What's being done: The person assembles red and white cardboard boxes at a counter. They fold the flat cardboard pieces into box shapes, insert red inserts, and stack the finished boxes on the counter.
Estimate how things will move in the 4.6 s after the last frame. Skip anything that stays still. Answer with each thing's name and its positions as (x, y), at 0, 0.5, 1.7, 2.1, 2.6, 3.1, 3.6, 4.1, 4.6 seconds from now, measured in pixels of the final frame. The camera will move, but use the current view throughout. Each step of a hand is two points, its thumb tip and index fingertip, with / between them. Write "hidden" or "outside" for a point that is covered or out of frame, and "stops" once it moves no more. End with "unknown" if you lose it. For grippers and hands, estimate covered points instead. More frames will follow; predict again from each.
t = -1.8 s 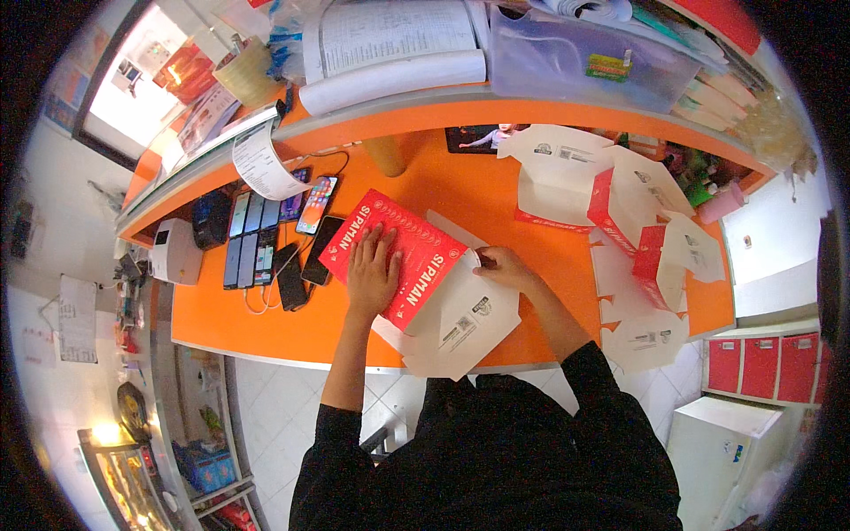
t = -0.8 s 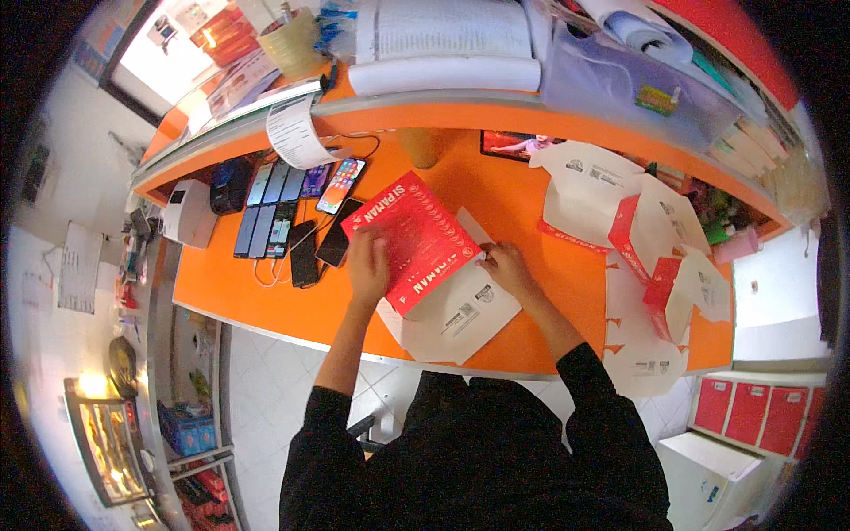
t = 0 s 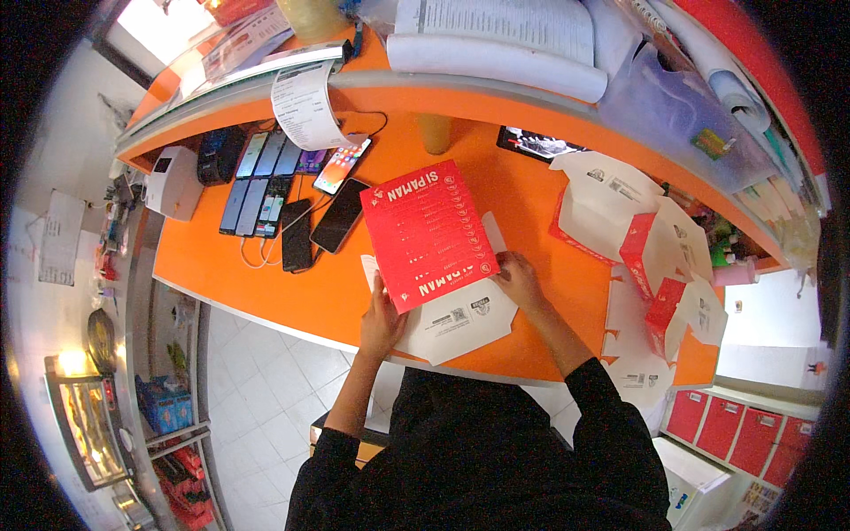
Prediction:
stack of nested red and white boxes: (433, 252) (433, 254) (435, 253) (425, 245) (425, 245) (425, 240) (421, 236) (425, 236) (429, 236)
red and white cardboard box: (595, 206) (595, 206) (577, 241) (493, 304) (510, 329) (493, 310) (480, 310) (482, 310) (469, 302)
left hand: (404, 309)/(376, 275) (407, 313)/(382, 268) (428, 317)/(402, 285) (466, 346)/(430, 306) (466, 343)/(442, 302) (430, 327)/(407, 313) (414, 278)/(417, 258) unknown
right hand: (490, 273)/(495, 261) (490, 287)/(490, 243) (551, 248)/(559, 232) (522, 261)/(513, 255) (541, 314)/(544, 257) (509, 278)/(508, 233) (503, 273)/(496, 246) (502, 277)/(489, 246) (491, 267)/(489, 248)

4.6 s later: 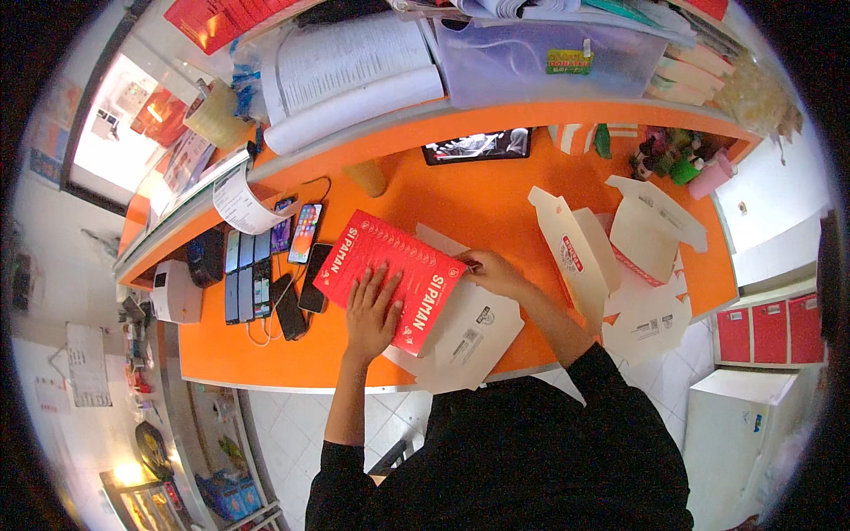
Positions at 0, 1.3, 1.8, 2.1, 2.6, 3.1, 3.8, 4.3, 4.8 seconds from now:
stack of nested red and white boxes: (381, 272) (401, 289) (395, 288) (393, 288) (390, 288) (389, 288) (394, 285) (381, 285) (381, 285)
red and white cardboard box: (576, 255) (576, 255) (576, 255) (576, 255) (576, 255) (576, 255) (569, 262) (508, 294) (481, 314)
left hand: (398, 301)/(396, 274) (424, 352)/(369, 331) (419, 356)/(386, 328) (410, 352)/(386, 328) (403, 348)/(384, 327) (404, 349)/(383, 328) (435, 356)/(409, 331) (411, 326)/(433, 290) (397, 349)/(356, 337)
right hand: (458, 277)/(451, 261) (459, 276)/(445, 253) (462, 283)/(436, 256) (456, 276)/(435, 255) (453, 272)/(434, 256) (454, 273)/(429, 252) (582, 277)/(593, 252) (567, 332)/(559, 318) (496, 270)/(491, 240)

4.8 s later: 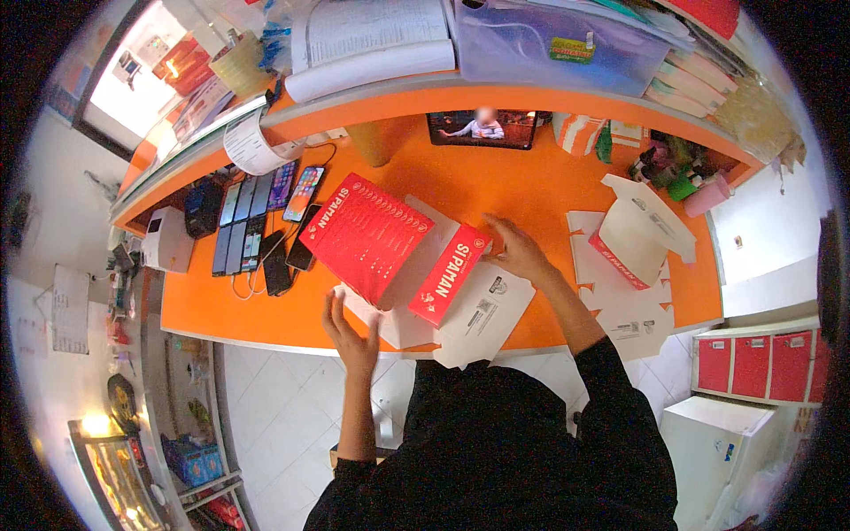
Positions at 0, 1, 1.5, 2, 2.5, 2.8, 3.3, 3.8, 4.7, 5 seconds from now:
stack of nested red and white boxes: (372, 244) (362, 234) (363, 227) (364, 230) (361, 227) (364, 228) (366, 230) (396, 248) stops
red and white cardboard box: (465, 292) (454, 303) (444, 294) (445, 291) (443, 293) (443, 293) (438, 292) hidden hidden hidden
left hand: (377, 312)/(338, 293) (441, 237)/(434, 212) (438, 224)/(435, 213) (431, 212)/(429, 211) (434, 216)/(431, 213) (433, 216)/(431, 212) (431, 221)/(430, 220) (395, 317)/(340, 289) (391, 313)/(364, 276) (390, 314)/(367, 275)
right hand: (485, 248)/(483, 220) (468, 256)/(463, 233) (454, 243)/(451, 222) (458, 246)/(442, 224) (457, 252)/(455, 237) (460, 259)/(457, 244) (452, 260)/(451, 242) (461, 269)/(452, 245) (462, 249)/(438, 222) (461, 248)/(439, 226)

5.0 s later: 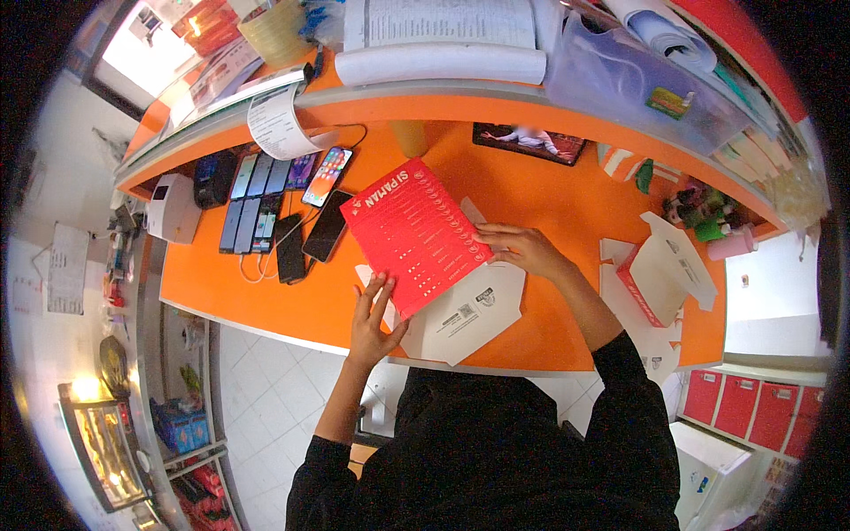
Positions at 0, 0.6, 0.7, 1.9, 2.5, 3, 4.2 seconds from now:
stack of nested red and white boxes: (425, 252) (424, 252) (424, 256) (411, 244) (408, 232) (410, 231) (432, 256)
red and white cardboard box: (664, 271) (664, 271) (670, 273) (486, 302) (477, 314) (474, 310) hidden
left hand: (410, 320)/(393, 279) (410, 316)/(390, 281) (415, 318)/(393, 284) (436, 284)/(429, 260) (485, 253)/(480, 222) (479, 244)/(477, 224) (415, 323)/(384, 292)
right hand: (493, 262)/(475, 237) (555, 256)/(552, 223) (617, 269)/(623, 243) (506, 258)/(500, 233) (498, 284)/(498, 251) (492, 279)/(490, 258) (488, 279)/(493, 262)

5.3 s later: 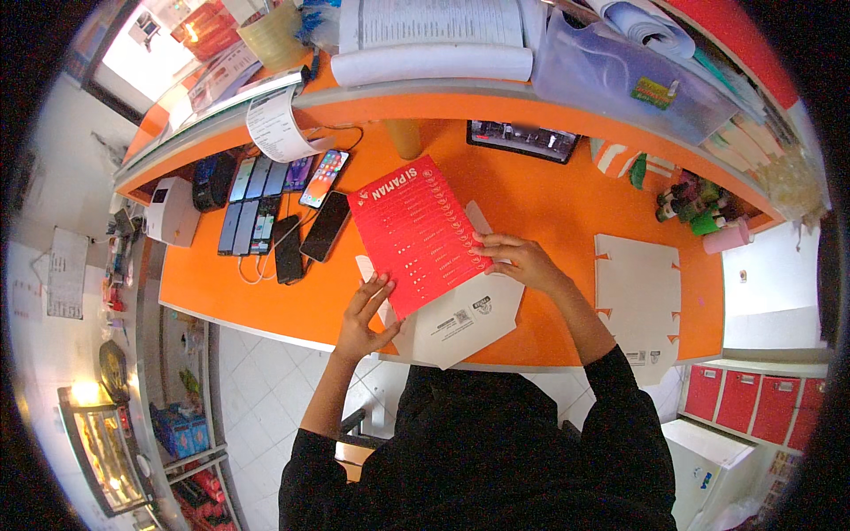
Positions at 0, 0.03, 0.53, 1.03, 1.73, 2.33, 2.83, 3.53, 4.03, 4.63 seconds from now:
stack of nested red and white boxes: (428, 252) (428, 252) (430, 261) (433, 264) (434, 264) (443, 265) (444, 265) (442, 254) (450, 257) (450, 257)
flat white cardboard box blanks: (637, 304) (637, 304) (637, 304) (637, 304) (637, 304) (637, 304) (637, 304) (635, 309) (624, 312) (616, 309)
left hand: (399, 321)/(393, 282) (400, 321)/(393, 282) (423, 329)/(409, 294) (427, 331)/(413, 295) (427, 330)/(413, 295) (440, 322)/(437, 294) (443, 322)/(440, 294) (435, 289)/(416, 272) (548, 356)/(571, 309) (537, 342)/(560, 313)
right hand: (487, 272)/(472, 249) (487, 272)/(472, 248) (498, 258)/(497, 245) (504, 257)/(506, 256) (500, 255)/(507, 245) (449, 322)/(447, 308) (456, 323)/(453, 305) (643, 348)/(663, 350) (606, 385)/(641, 367) (608, 380)/(620, 354)

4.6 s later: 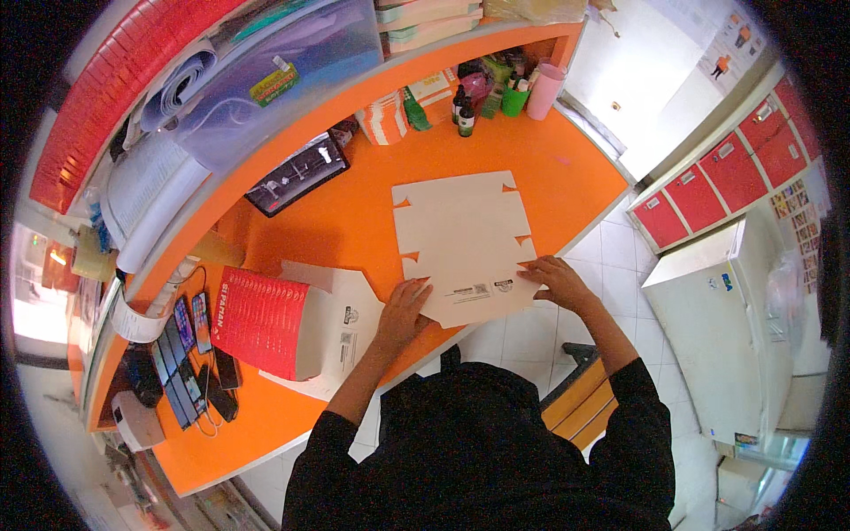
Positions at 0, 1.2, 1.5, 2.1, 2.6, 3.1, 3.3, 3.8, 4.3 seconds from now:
flat white cardboard box blanks: (465, 246) (487, 247) (487, 237) (479, 239) (464, 250) (495, 205) (489, 219) (469, 245) (451, 241)
left hand: (435, 324)/(431, 287) (427, 293)/(384, 246) (429, 279)/(392, 235) (432, 252)/(403, 222) (378, 238)/(385, 242) (398, 238)/(387, 216) (409, 232)/(394, 214) (477, 340)/(464, 303) (425, 321)/(430, 296)
right hand: (532, 300)/(520, 272) (536, 231)/(527, 241) (546, 243)/(545, 225) (520, 258)/(542, 239) (522, 254)/(547, 239) (553, 250)/(560, 237) (537, 259)/(540, 248) (488, 291)/(486, 287) (492, 319)/(488, 292)

